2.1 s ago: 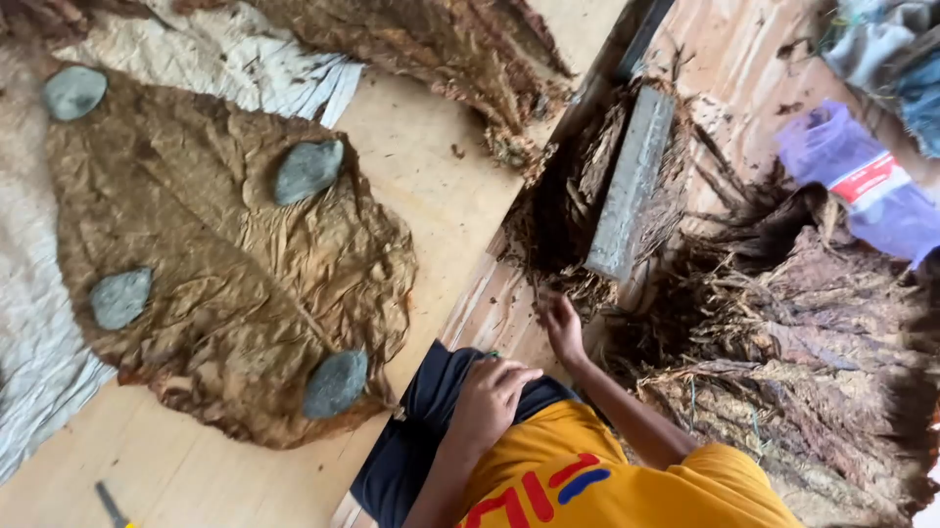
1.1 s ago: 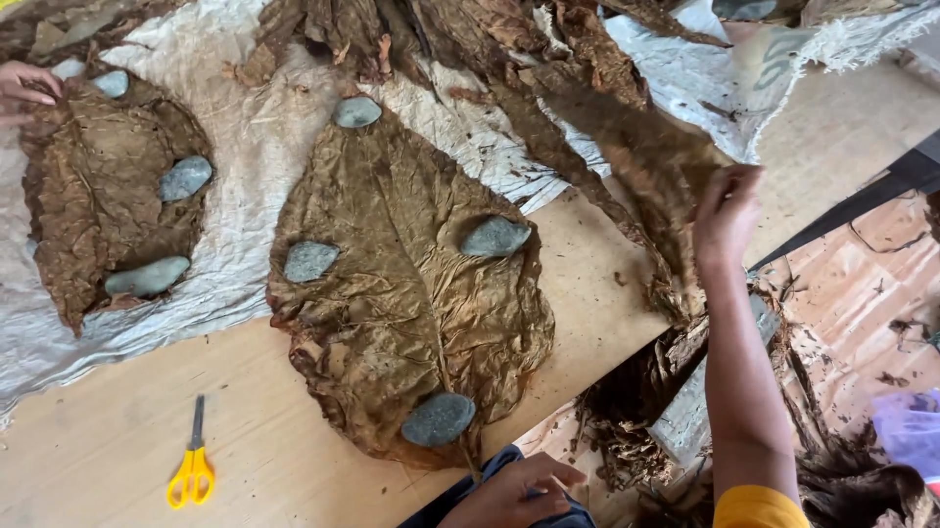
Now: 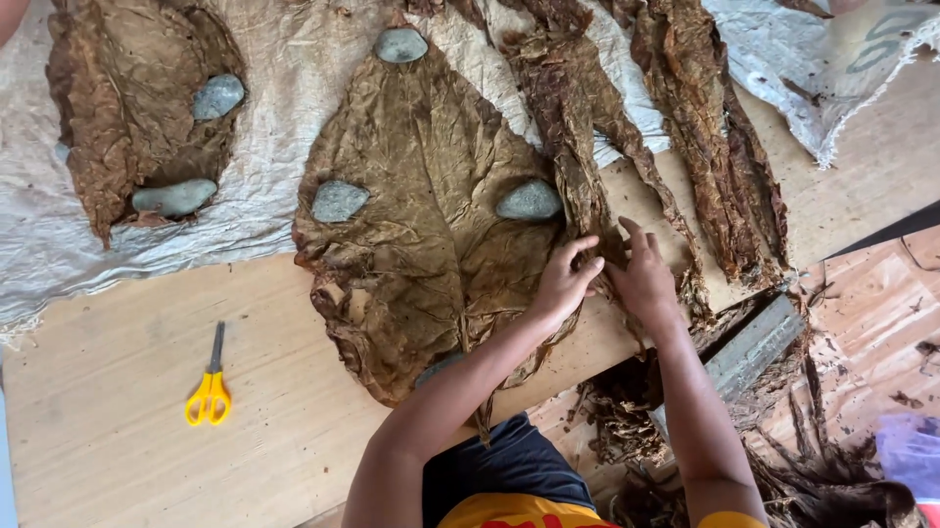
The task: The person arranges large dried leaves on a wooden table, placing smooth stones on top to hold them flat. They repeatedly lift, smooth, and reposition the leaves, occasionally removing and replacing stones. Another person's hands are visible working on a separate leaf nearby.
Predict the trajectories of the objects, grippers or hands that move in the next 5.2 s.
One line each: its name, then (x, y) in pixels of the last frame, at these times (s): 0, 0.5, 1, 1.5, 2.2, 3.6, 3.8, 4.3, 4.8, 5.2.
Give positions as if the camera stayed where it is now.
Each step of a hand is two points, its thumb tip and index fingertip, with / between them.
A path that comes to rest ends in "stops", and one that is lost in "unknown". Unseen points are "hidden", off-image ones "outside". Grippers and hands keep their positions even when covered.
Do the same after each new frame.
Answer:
large crumpled golden-brown dried leaf: (570, 147) (433, 108) (432, 160) (463, 217) (463, 248) (487, 296) (498, 291) (501, 290) (490, 290) (517, 273)
long folded dark brown dried leaf: (585, 169) (680, 109) (657, 101) (585, 163) stops
left hand: (605, 259)/(598, 238) (430, 160)/(419, 134) (425, 238)/(406, 207) (465, 295)/(456, 289) (428, 307)/(423, 307) (454, 256)/(420, 227) (430, 274)/(400, 242) (411, 313)/(381, 278) (420, 308)/(429, 257) (415, 309)/(397, 271)
right hand: (604, 269)/(621, 224) (714, 190)/(710, 175) (704, 207)/(724, 173) (482, 303)/(488, 281) (509, 297)/(520, 273) (515, 294)/(507, 267) (561, 276)/(555, 265) (608, 310)/(596, 299) (492, 239)/(504, 231) (588, 205)/(588, 217)

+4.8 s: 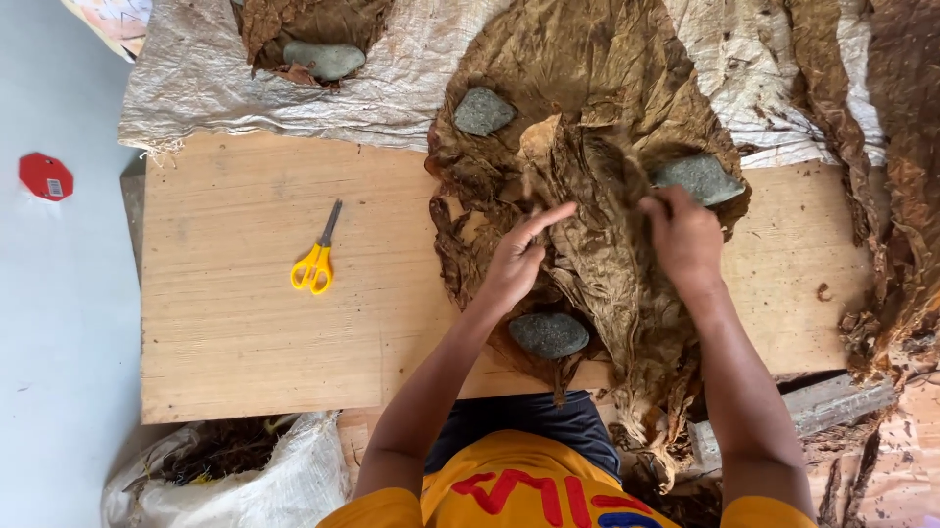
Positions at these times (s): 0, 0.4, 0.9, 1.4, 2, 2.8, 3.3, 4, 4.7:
large crumpled golden-brown dried leaf: (614, 257) (653, 249) (731, 223) (614, 101) (611, 153) (611, 174) (615, 174) (614, 198) (606, 195)
left hand: (540, 251)/(573, 203) (537, 251)/(530, 206) (545, 293)/(538, 181) (510, 51)/(470, 1) (596, 207)/(582, 204) (569, 198)/(573, 203) (588, 261)/(570, 233) (582, 282)/(554, 251) (586, 301)/(571, 239)
right hand: (638, 204)/(652, 199) (766, 201)/(758, 214) (914, 177)/(915, 135) (713, 67)/(761, 12) (617, 243)/(627, 203) (587, 357)/(624, 286) (588, 367)/(628, 299) (624, 294)/(666, 261) (660, 312)/(663, 294)

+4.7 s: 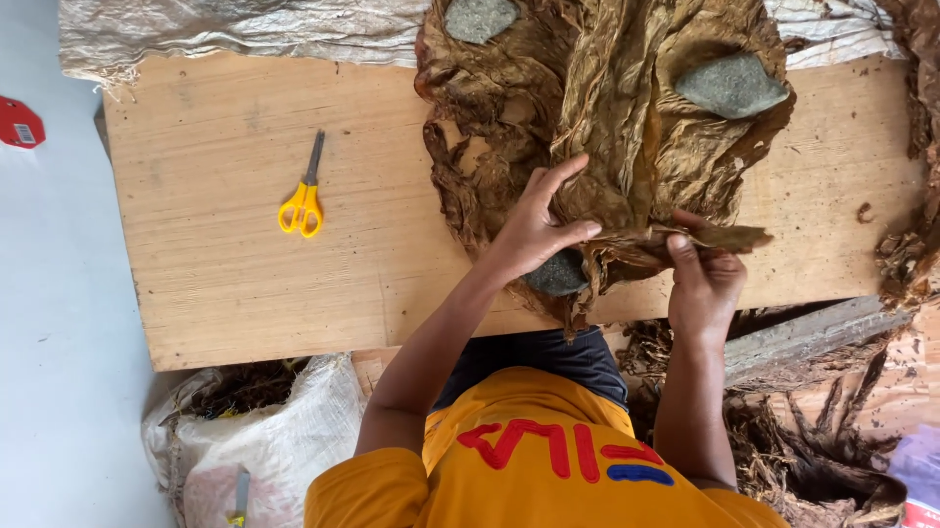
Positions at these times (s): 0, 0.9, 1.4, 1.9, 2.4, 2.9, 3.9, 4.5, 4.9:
large crumpled golden-brown dried leaf: (624, 103) (615, 122) (608, 125) (608, 90) (637, 89) (650, 118) (652, 125) (654, 119) (649, 114)
left hand: (599, 228)/(583, 157) (597, 254)/(604, 160) (540, 259)/(573, 196) (581, 174)/(593, 129) (589, 185)/(601, 124) (590, 193)/(599, 111) (585, 216)/(592, 145) (594, 209)/(603, 147) (587, 204)/(592, 140)
right hand: (681, 237)/(685, 216) (638, 264)/(640, 219) (588, 286)/(623, 216) (641, 206)/(675, 173) (680, 188)/(684, 180) (672, 234)/(731, 157) (670, 257)/(721, 185) (591, 245)/(598, 190) (588, 255)/(593, 192)

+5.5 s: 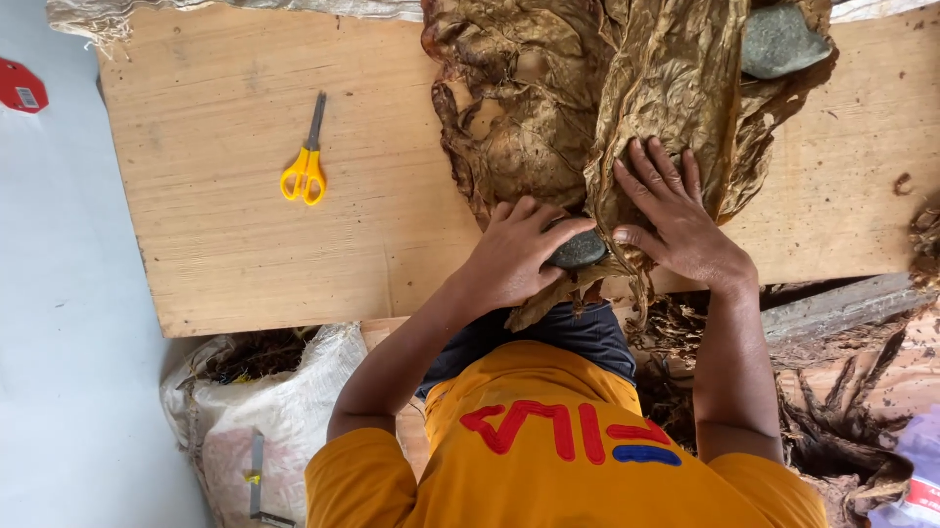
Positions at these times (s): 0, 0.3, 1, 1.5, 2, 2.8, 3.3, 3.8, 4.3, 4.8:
large crumpled golden-brown dried leaf: (668, 88) (672, 90) (675, 74) (661, 83) (656, 113) (651, 114) (643, 109) (646, 91) (638, 99) (641, 97)
dark gray oval stone: (576, 245) (535, 227) (636, 228) (625, 215) (585, 227) stops
left hand: (560, 268)/(589, 219) (529, 268)/(537, 195) (593, 254)/(654, 218) (604, 246)/(636, 190) (569, 279)/(551, 263) (562, 279)/(562, 249) (543, 235)/(546, 208) (549, 241)/(554, 223) (545, 252)/(545, 213) (517, 244)/(498, 239)
right hand: (609, 236)/(608, 165) (599, 239)/(610, 168) (601, 253)/(611, 167) (648, 269)/(650, 147) (584, 297)/(577, 266) (587, 264)/(585, 258) (543, 250)/(557, 229) (572, 232)/(581, 228) (561, 239)/(572, 238) (571, 218)/(567, 211)

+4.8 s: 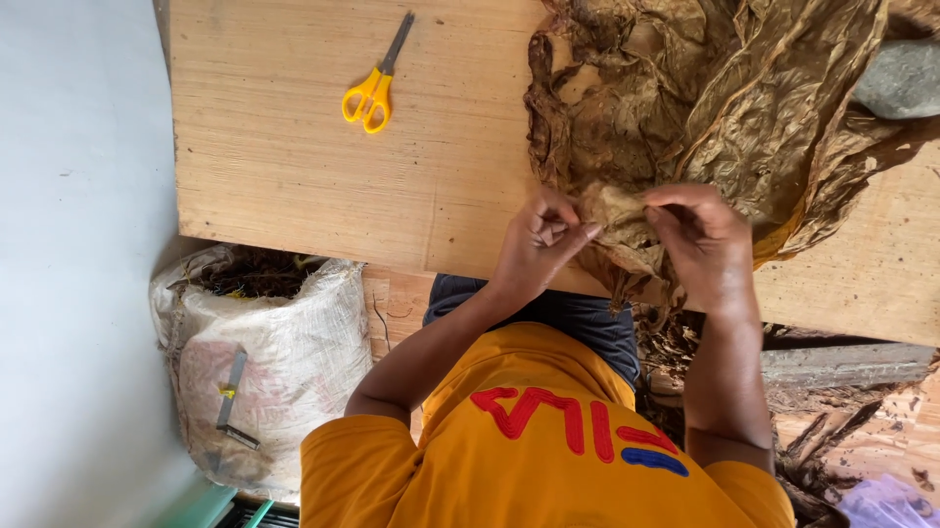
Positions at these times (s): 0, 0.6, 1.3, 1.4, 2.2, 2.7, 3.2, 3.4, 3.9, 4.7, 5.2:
large crumpled golden-brown dried leaf: (778, 103) (780, 76) (784, 72) (784, 74) (794, 64) (804, 46) (814, 16) (815, 7) outside (807, 12) (800, 56)
left hand: (590, 225)/(570, 215) (582, 216)/(578, 168) (616, 260)/(617, 211) (610, 261)/(613, 209) (635, 240)/(629, 206) (623, 251)/(634, 201) (620, 253)/(633, 204) (621, 250)/(630, 207) (629, 220)/(622, 196) (639, 237)/(635, 191) (635, 242)/(641, 204)
right hand: (651, 213)/(653, 204) (628, 201)/(591, 173) (617, 200)/(598, 155) (625, 193)/(594, 152) (621, 203)/(591, 165) (640, 191)/(617, 143) (591, 154)/(599, 79) (601, 153)/(598, 81) (660, 261)/(643, 160) (671, 340)/(644, 263) (763, 252)/(805, 212)

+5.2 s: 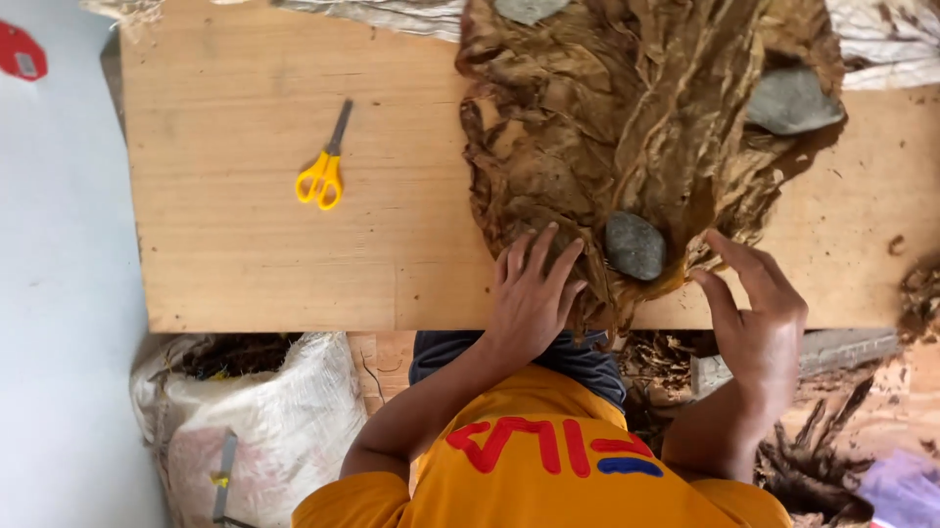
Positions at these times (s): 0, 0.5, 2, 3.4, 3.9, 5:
large crumpled golden-brown dried leaf: (683, 103) (701, 65) (639, 47) (666, 58) (662, 47) (683, 49)
left hand: (582, 279)/(579, 244) (602, 283)/(589, 245) outside (717, 98)/(736, 43) (705, 100)/(729, 49) (705, 101)/(730, 68)
right hand: (692, 274)/(717, 235) (620, 261)/(631, 226) (718, 18)/(753, 15) (773, 133)/(772, 135) (702, 162)/(732, 162) (775, 207)/(791, 141)

